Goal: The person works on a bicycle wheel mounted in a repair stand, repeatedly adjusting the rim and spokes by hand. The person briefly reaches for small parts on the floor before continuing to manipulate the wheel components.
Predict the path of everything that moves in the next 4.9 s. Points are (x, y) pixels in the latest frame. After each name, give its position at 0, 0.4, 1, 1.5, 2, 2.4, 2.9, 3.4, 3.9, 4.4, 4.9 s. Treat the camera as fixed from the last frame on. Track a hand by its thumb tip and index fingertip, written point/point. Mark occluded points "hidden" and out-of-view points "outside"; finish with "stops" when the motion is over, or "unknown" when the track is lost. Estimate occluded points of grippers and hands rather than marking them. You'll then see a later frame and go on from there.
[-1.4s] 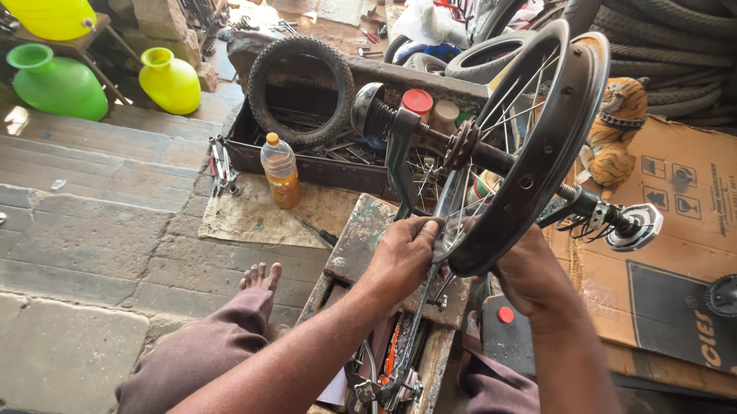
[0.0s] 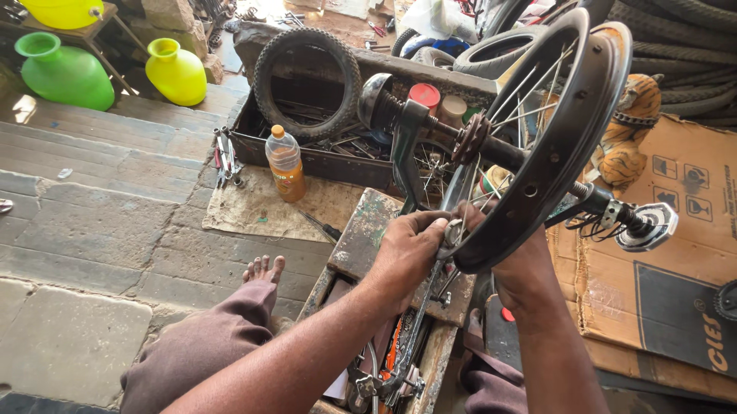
black spoked bicycle wheel: (536, 140) (535, 140) (528, 141) (531, 141) (530, 141) (531, 140) (528, 141) (530, 140) (527, 142) (524, 144) (522, 147)
left hand: (445, 221)/(454, 219) (439, 221)/(455, 223) (439, 257)/(450, 255) (452, 260)/(450, 254) (448, 257)/(449, 253) (449, 251)/(448, 247) (449, 253)/(449, 244) (451, 256)/(451, 248) (453, 257)/(451, 248) (449, 255)/(447, 247) (446, 254)/(447, 251)
right hand: (469, 212)/(469, 211) (460, 211)/(465, 207) (463, 242)/(467, 241) (449, 238)/(456, 240) (450, 237)/(456, 236) (448, 236)/(454, 236) (448, 236)/(454, 236) (448, 235)/(455, 239) (448, 239)/(456, 242) (450, 238)/(458, 238) (450, 237)/(457, 244)

